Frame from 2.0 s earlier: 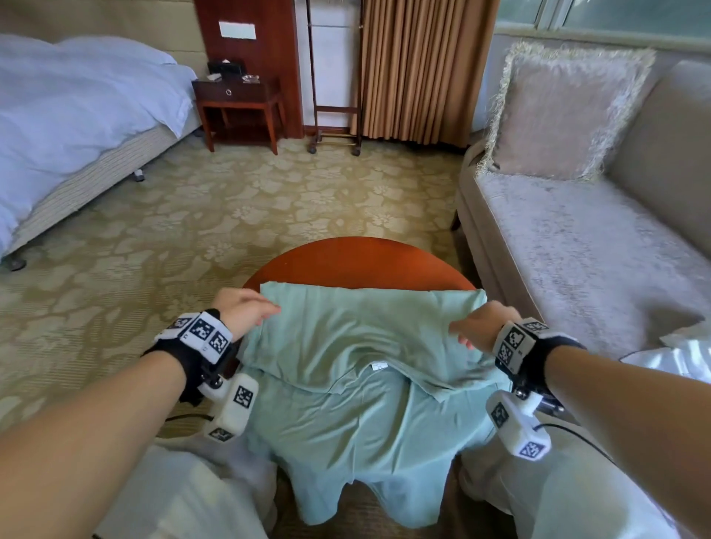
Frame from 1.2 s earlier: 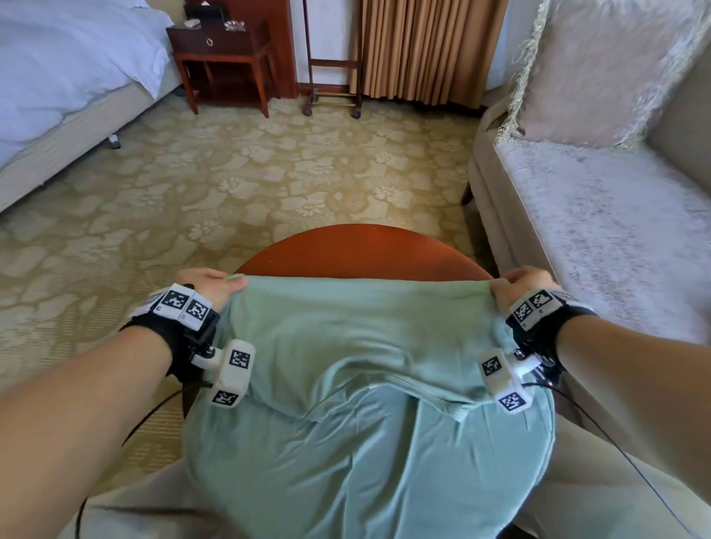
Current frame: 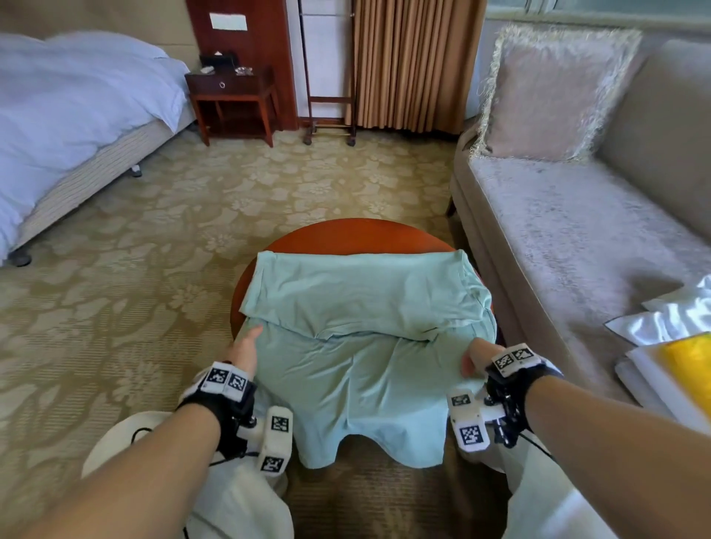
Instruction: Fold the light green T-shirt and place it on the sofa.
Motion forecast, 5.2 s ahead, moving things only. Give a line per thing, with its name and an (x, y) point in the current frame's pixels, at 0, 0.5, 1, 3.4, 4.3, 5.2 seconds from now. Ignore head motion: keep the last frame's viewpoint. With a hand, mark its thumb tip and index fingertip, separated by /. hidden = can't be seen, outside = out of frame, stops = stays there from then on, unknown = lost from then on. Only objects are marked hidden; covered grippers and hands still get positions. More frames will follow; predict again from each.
light green T-shirt: (364, 339) (368, 349) (370, 356) (372, 302) (367, 296) (345, 299)
left hand: (265, 323)/(257, 335) (255, 398)/(246, 398) (242, 359)/(226, 380) (260, 252)/(263, 250) (281, 253)/(271, 241) (299, 334)/(268, 330)
right hand: (466, 368)/(470, 364) (480, 394)/(481, 405) (522, 369)/(530, 370) (488, 261)/(480, 257) (442, 251)/(453, 255) (359, 311)/(366, 284)

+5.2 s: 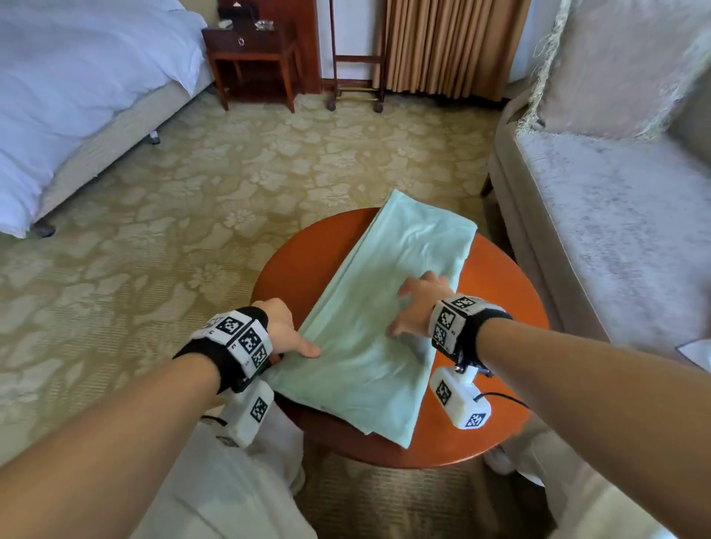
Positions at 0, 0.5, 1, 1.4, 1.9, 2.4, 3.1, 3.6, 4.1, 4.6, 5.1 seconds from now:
light green T-shirt: (375, 311) (405, 347) (424, 380) (439, 436) (440, 466) (418, 373) (402, 348) (401, 340) (405, 345) (411, 357) (413, 366)
left hand: (324, 355)/(289, 345) (376, 423)/(334, 418) (381, 452)/(361, 448) (375, 436)/(371, 416) (379, 459)/(366, 393) (371, 300)/(351, 321) (368, 296)/(367, 287) (369, 279)/(342, 283) (366, 376)/(322, 338) (354, 407)/(331, 370) (379, 410)/(336, 391)
right hand: (392, 329)/(401, 294) (461, 386)/(500, 365) (498, 468)/(491, 453) (553, 482)/(556, 517) (552, 499)/(520, 432) (478, 313)/(490, 313) (434, 296)/(446, 301) (450, 300)/(485, 278) (466, 369)/(480, 374) (480, 402)/(498, 378) (477, 415)/(495, 414)

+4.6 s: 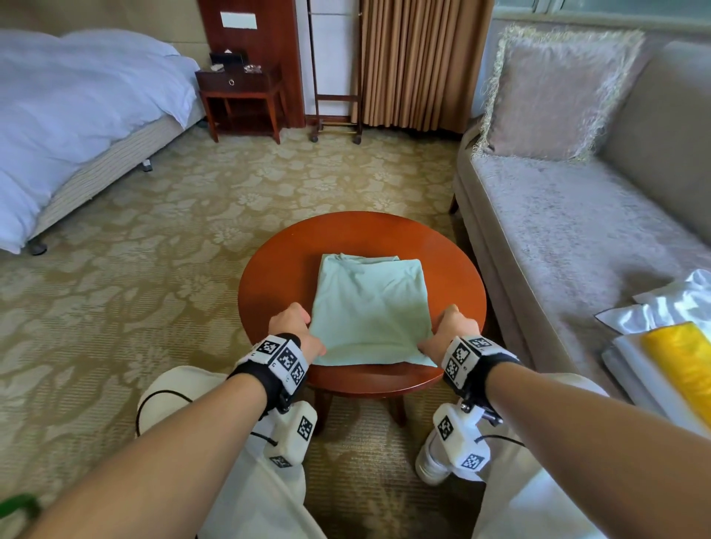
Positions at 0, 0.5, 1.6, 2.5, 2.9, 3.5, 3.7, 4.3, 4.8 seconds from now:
light green T-shirt: (371, 311) (372, 318) (380, 305) (373, 318) (372, 319) (406, 327) (457, 313) outside outside
left hand: (326, 352)/(308, 326) (345, 350)/(312, 344) (334, 312)/(332, 305) (326, 290)/(310, 307) (349, 296)/(314, 302) (388, 309)/(345, 301) (445, 296)/(404, 292) outside outside
right hand: (425, 343)/(440, 325) (423, 352)/(438, 355) (428, 328)/(429, 315) (416, 299)/(428, 306) (411, 305)/(435, 312) (448, 324)/(464, 320) (504, 316)/(523, 322) outside outside

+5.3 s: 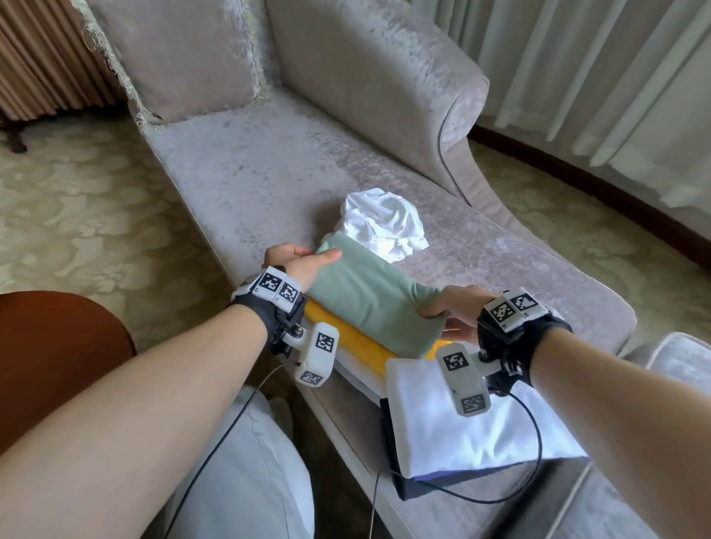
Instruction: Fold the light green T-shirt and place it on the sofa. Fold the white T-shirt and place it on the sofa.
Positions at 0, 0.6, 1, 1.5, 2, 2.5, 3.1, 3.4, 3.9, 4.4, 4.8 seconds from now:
light green T-shirt: (375, 296) (381, 311) stops
white T-shirt with chest logo: (381, 223) (381, 223) (381, 223) (381, 223) (361, 226) (261, 149) outside outside outside outside outside
left hand: (342, 251)/(320, 260) (365, 284)/(337, 251) (321, 212)/(317, 227) (322, 239)/(329, 253) (304, 237)/(304, 227) (210, 153)/(214, 133) unknown
right hand: (425, 321)/(426, 317) (412, 340)/(434, 340) (376, 236)/(394, 243) (346, 225)/(369, 231) (349, 206)/(374, 209) (236, 104)/(242, 85) unknown

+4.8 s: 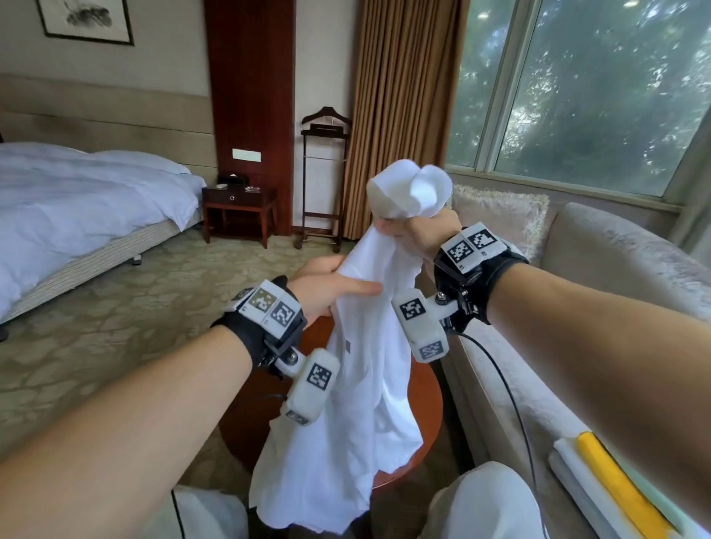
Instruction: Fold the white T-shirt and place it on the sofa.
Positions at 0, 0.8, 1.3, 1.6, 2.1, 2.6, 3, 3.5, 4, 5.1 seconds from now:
white T-shirt with chest logo: (361, 361) (360, 393) (368, 367) (360, 396) (373, 479) (348, 442) (340, 399) (331, 405) (333, 408) (325, 417)
left hand: (384, 291)/(373, 270) (373, 237)/(371, 231) (346, 248)/(307, 274) (318, 174)/(288, 203) (357, 156)/(302, 187) (312, 284)/(248, 304) (313, 307)/(270, 321) (271, 312)/(264, 319) (293, 328)/(266, 331) (408, 386)/(386, 347)
right hand: (375, 223)/(396, 221) (374, 244)/(368, 242) (441, 184)/(436, 198) (412, 241)/(415, 241) (419, 266)/(427, 244) (410, 291)/(450, 314) (393, 302)/(430, 322) (398, 330)/(401, 336) (380, 338)/(400, 347) (428, 376)/(442, 389)

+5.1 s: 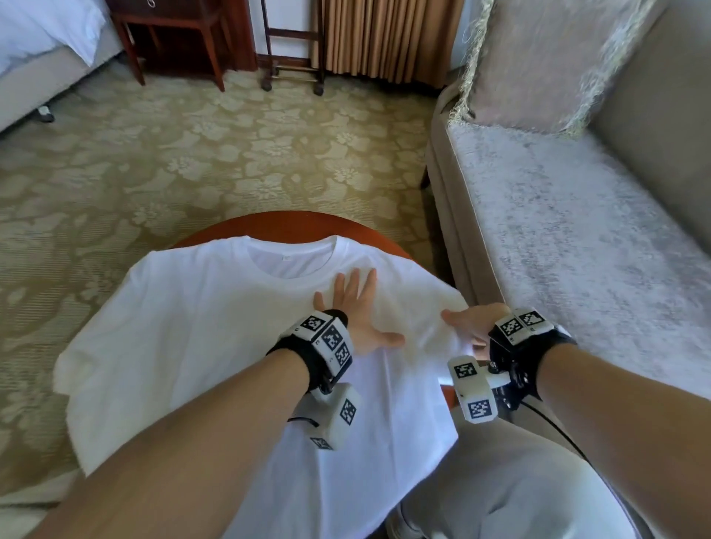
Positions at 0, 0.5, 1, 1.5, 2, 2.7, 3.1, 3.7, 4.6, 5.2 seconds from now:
white T-shirt with chest logo: (278, 378) (276, 373) (275, 371) (261, 376) (277, 397) (258, 391) (251, 399) (251, 394) (251, 398) (271, 399)
left hand: (404, 338)/(371, 270) (407, 351)/(380, 280) (406, 352)/(381, 281) (385, 315)/(371, 265) (164, 283)/(157, 272) (78, 337)/(78, 361) (24, 306)/(20, 319) (57, 348)/(103, 352) (54, 288)/(58, 254) (163, 310)/(179, 290)
right hand: (435, 314)/(454, 326) (449, 318)/(453, 330) (467, 303)/(476, 307) (395, 294)/(406, 285) (289, 318)/(311, 298) (130, 373)/(174, 315) (127, 373)/(173, 316) (127, 374)/(173, 315) (170, 325)/(207, 269) (355, 325)/(378, 283)

